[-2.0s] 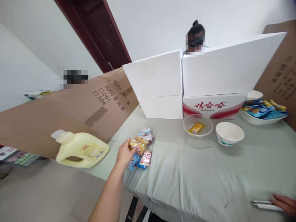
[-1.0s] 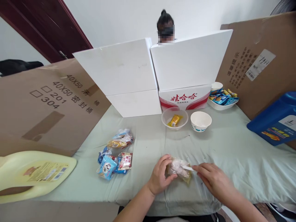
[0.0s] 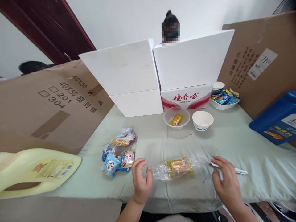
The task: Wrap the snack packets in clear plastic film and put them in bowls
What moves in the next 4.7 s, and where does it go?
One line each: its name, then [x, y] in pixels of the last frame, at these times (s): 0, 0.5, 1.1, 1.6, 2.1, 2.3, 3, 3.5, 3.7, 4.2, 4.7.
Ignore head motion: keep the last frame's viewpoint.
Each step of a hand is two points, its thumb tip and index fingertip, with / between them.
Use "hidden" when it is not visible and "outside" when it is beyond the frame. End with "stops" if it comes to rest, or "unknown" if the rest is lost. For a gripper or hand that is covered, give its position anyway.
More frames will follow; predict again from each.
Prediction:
yellow snack packet: [179, 167] [180, 174] [182, 166] [180, 173] [174, 171] [163, 135] [178, 118] stops
clear plastic film sheet: [179, 168] [177, 180] [180, 171] [179, 181] [182, 177] [172, 173] [173, 177] [180, 177] [180, 177] [177, 165] [177, 165]
left hand: [150, 168]/[150, 163] [186, 208]/[183, 204] [184, 175]/[185, 160] [166, 152]/[168, 153] [173, 177]/[178, 162] [166, 141]/[166, 131] [162, 157]/[165, 148] [152, 218]/[164, 189] [149, 204]/[158, 203] [156, 160]/[153, 151] [154, 158]/[150, 146]
right hand: [213, 169]/[210, 163] [194, 201]/[196, 197] [195, 183]/[186, 175] [198, 177]/[193, 165] [196, 184]/[191, 163] [196, 184]/[191, 163] [195, 183]/[191, 164] [214, 212]/[206, 184] [213, 204]/[205, 199] [203, 172]/[202, 161] [207, 172]/[202, 161]

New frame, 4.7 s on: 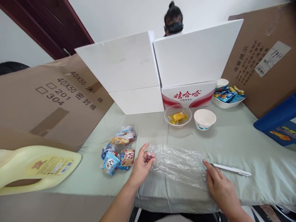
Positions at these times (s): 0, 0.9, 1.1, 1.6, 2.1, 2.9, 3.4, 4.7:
left hand: [154, 157]/[150, 144] [180, 178]/[184, 161] [179, 177]/[182, 158] [173, 163]/[171, 150] [170, 151]/[172, 151] [183, 169]/[186, 156] [155, 159]/[154, 148] [154, 156]/[157, 154]
right hand: [209, 172]/[203, 162] [206, 169]/[201, 160] [206, 170]/[200, 159] [207, 167]/[197, 153] [203, 165]/[198, 151] [206, 161]/[203, 152] [186, 170]/[186, 154] [208, 169]/[209, 163]

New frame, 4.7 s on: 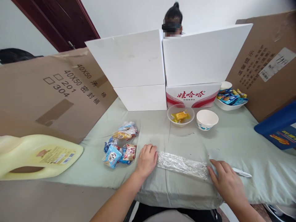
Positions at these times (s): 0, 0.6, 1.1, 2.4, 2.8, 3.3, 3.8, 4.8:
clear plastic film sheet: [182, 165] [184, 167] [196, 179] [190, 170] [192, 171] [192, 173] [190, 166] [191, 161]
left hand: [156, 152]/[158, 150] [167, 170]/[166, 156] [190, 201]/[194, 192] [185, 167]/[188, 164] [186, 168]/[193, 161] [188, 171]/[193, 161] [186, 173]/[194, 160] [185, 164]/[187, 164]
right hand: [208, 167]/[208, 161] [205, 192]/[201, 173] [225, 209]/[216, 204] [196, 163]/[192, 154] [202, 188]/[197, 179] [204, 199]/[190, 186] [196, 176]/[190, 176] [195, 151]/[197, 152]

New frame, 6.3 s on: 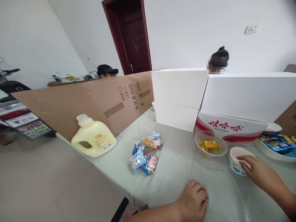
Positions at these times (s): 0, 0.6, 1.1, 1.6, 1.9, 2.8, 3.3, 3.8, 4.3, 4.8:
yellow snack packet with red label: [149, 143] [150, 144] [198, 190] [204, 208] [204, 206] [209, 211] [204, 207] [204, 204] [211, 210] [196, 156]
clear plastic film sheet: [150, 142] [151, 143] [198, 186] [203, 201] [205, 200] [207, 206] [205, 207] [201, 208] outside [188, 204]
left hand: [205, 206]/[208, 200] [147, 148]/[151, 140] [193, 193]/[195, 189] [196, 199]/[193, 183] [204, 214]/[210, 215] [201, 197]/[202, 198] [175, 180]/[175, 176] outside [202, 216]/[212, 203] [198, 162]/[197, 155]

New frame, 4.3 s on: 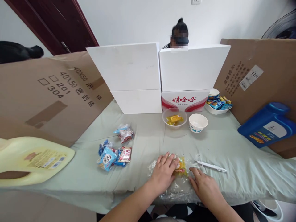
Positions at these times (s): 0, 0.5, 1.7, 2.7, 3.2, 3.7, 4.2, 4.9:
yellow snack packet with red label: [179, 166] [163, 132] [170, 112] stops
clear plastic film sheet: [177, 179] [165, 171] [178, 173] [174, 170] [175, 165] [174, 163] stops
left hand: [174, 173]/[179, 161] [164, 136]/[164, 131] [168, 168]/[170, 152] [142, 196]/[150, 184] [149, 164]/[151, 161] [149, 157]/[149, 150] [171, 168]/[173, 158] [158, 171]/[157, 154]
right hand: [191, 176]/[189, 171] [187, 178]/[185, 161] [198, 158]/[197, 153] [204, 201]/[198, 177] [201, 175]/[199, 168] [196, 160]/[198, 155] [195, 158]/[196, 154] [187, 171]/[190, 152]

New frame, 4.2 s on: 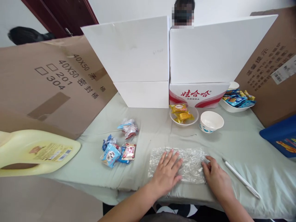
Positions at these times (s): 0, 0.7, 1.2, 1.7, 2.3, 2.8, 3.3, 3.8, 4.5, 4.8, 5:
clear plastic film sheet: [180, 165] [179, 164] [181, 168] [179, 163] [180, 162] [182, 169] [189, 173] [182, 164] [185, 163] stops
left hand: [178, 172]/[181, 160] [163, 172]/[162, 154] [152, 177]/[157, 178] [156, 152]/[158, 151] [183, 178]/[181, 159] [176, 176]/[177, 165] [186, 207]/[192, 184] [185, 199]/[191, 183] [181, 162]/[184, 161] stops
right hand: [205, 163]/[207, 158] [196, 176]/[200, 155] [212, 193]/[207, 189] [205, 163]/[204, 162] [185, 175]/[184, 158] [211, 201]/[203, 185] [198, 174]/[193, 167] [185, 152]/[181, 148] [190, 155]/[188, 147] [193, 169]/[188, 159] [192, 173]/[185, 161]

